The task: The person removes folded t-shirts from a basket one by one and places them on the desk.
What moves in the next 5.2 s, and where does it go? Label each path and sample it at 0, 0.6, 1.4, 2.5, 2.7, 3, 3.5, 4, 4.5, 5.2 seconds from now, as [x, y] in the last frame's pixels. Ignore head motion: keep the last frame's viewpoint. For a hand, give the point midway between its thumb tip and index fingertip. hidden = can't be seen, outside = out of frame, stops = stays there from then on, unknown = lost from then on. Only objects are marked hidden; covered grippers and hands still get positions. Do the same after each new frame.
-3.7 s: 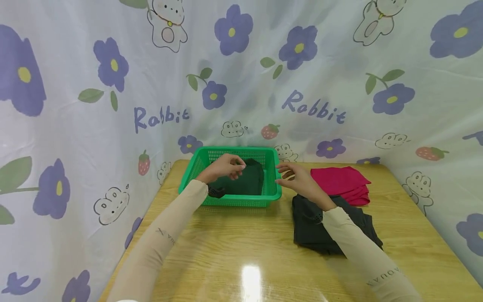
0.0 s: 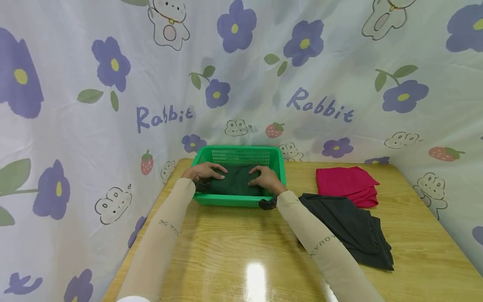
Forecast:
folded dark green t-shirt: [237, 181] [238, 179] [241, 175] [259, 176] [261, 176] [264, 177] [272, 177] [283, 178] [297, 180] [312, 185]
left hand: [217, 175] [216, 172] [219, 171] [233, 173] [235, 173] [238, 174] [245, 174] [255, 177] [270, 180] [287, 186]
right hand: [241, 180] [242, 175] [249, 172] [267, 173] [271, 173] [275, 174] [284, 175] [295, 176] [309, 180] [326, 185]

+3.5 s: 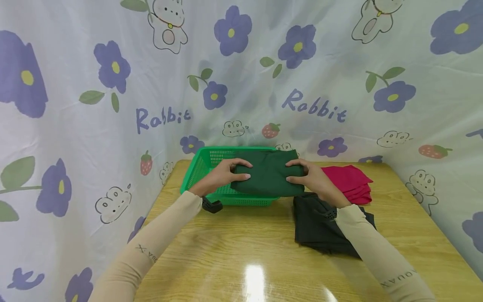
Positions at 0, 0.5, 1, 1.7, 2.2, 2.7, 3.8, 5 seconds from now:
folded dark green t-shirt: [268, 174] [278, 174] [292, 177] [307, 181] [322, 186] [336, 190] [373, 209] [399, 222]
left hand: [242, 172] [252, 175] [266, 178] [282, 184] [297, 189] [314, 192] [353, 214] [382, 228]
right hand: [280, 173] [290, 174] [304, 177] [320, 182] [335, 187] [351, 191] [389, 204] [417, 215]

